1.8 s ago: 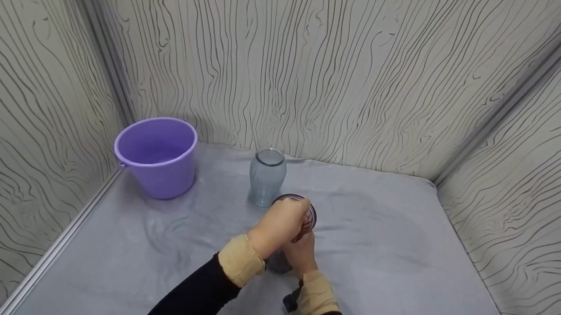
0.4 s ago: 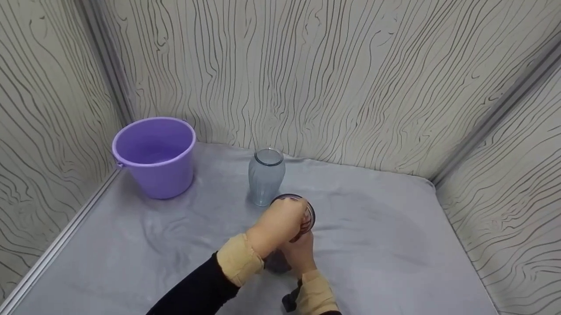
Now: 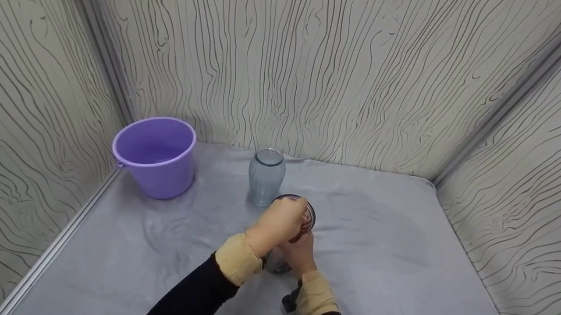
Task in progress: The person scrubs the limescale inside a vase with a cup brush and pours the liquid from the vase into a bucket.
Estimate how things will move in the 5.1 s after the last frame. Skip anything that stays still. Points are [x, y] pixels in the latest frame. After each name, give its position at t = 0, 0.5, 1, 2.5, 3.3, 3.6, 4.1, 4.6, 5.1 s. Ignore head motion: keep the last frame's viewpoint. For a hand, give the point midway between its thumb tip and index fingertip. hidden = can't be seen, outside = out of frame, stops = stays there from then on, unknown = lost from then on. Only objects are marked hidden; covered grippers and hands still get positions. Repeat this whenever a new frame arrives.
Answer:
pink cup brush with white sponge head: hidden hidden hidden hidden [298, 222] [298, 221] [293, 219] [287, 207] [285, 205]
left hand: [309, 220] [308, 218] [308, 221] [309, 219] [311, 217] [310, 214] [305, 203] [295, 184] [294, 183]

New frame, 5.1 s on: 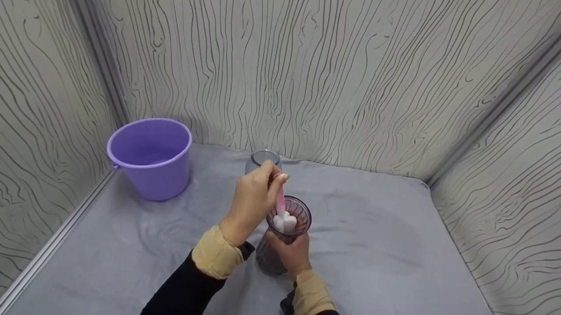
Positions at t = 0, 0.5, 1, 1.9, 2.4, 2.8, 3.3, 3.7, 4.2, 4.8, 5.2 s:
pink cup brush with white sponge head: [281, 207] [282, 205] [280, 200] [267, 197] [247, 187] [233, 184] [224, 188] [214, 188] [201, 191] [201, 198] [198, 206]
left hand: [290, 184] [292, 187] [287, 189] [254, 174] [221, 164] [197, 167] [182, 178] [171, 187] [163, 198] [171, 211] [171, 220]

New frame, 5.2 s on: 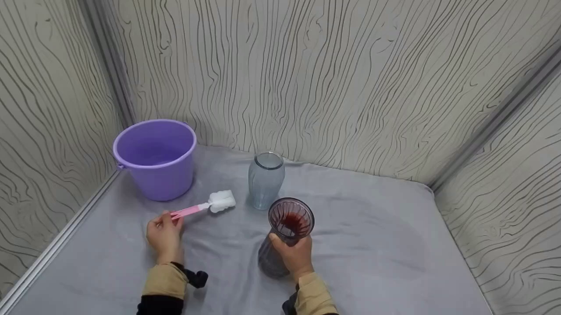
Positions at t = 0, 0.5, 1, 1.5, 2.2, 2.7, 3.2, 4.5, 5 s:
left hand: [175, 220] [175, 228] [170, 231] [166, 239] [177, 241] [181, 239] [193, 231] [297, 231] [296, 231]

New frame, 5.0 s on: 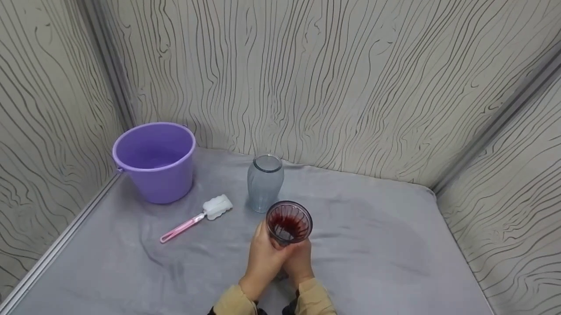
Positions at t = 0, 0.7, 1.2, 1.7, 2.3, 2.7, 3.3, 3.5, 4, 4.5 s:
ribbed purple-gray glass vase: [282, 244] [283, 244] [284, 244] [285, 244] [286, 243] [286, 243] [270, 239] [264, 237] [251, 230] [239, 221]
left hand: [295, 234] [294, 235] [294, 236] [295, 241] [295, 243] [295, 243] [283, 241] [277, 238] [260, 227] [245, 216]

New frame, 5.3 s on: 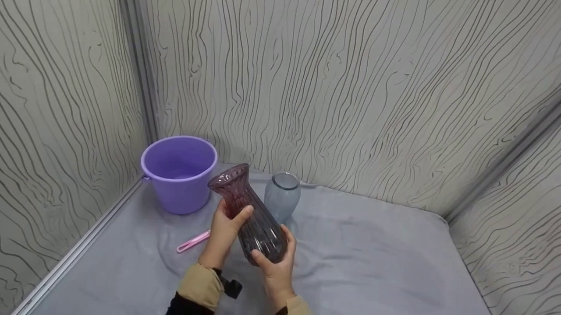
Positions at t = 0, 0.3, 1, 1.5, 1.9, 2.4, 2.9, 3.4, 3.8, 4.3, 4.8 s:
ribbed purple-gray glass vase: [251, 218] [250, 213] [249, 197] [241, 195] [231, 189] [228, 182] [226, 179] [221, 175] [216, 174] [214, 172] [212, 170]
left hand: [252, 208] [249, 204] [251, 209] [238, 205] [229, 199] [228, 193] [228, 191] [225, 186] [222, 185] [223, 182] [223, 181]
right hand: [275, 244] [275, 238] [274, 223] [265, 219] [256, 211] [252, 203] [250, 199] [244, 193] [239, 189] [236, 186] [229, 182]

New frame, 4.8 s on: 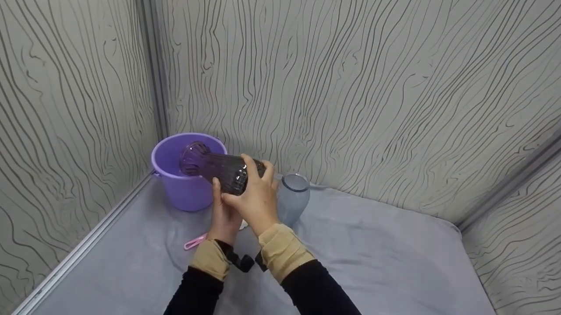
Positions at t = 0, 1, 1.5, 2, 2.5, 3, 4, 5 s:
ribbed purple-gray glass vase: [222, 169] [218, 166] [218, 168] [220, 172] [222, 179] [229, 189] [242, 219] [288, 246]
left hand: [233, 180] [224, 178] [224, 179] [226, 183] [232, 189] [234, 200] [246, 206] [307, 242]
right hand: [238, 182] [225, 177] [225, 179] [236, 190] [244, 199] [253, 214] [268, 248] [291, 260]

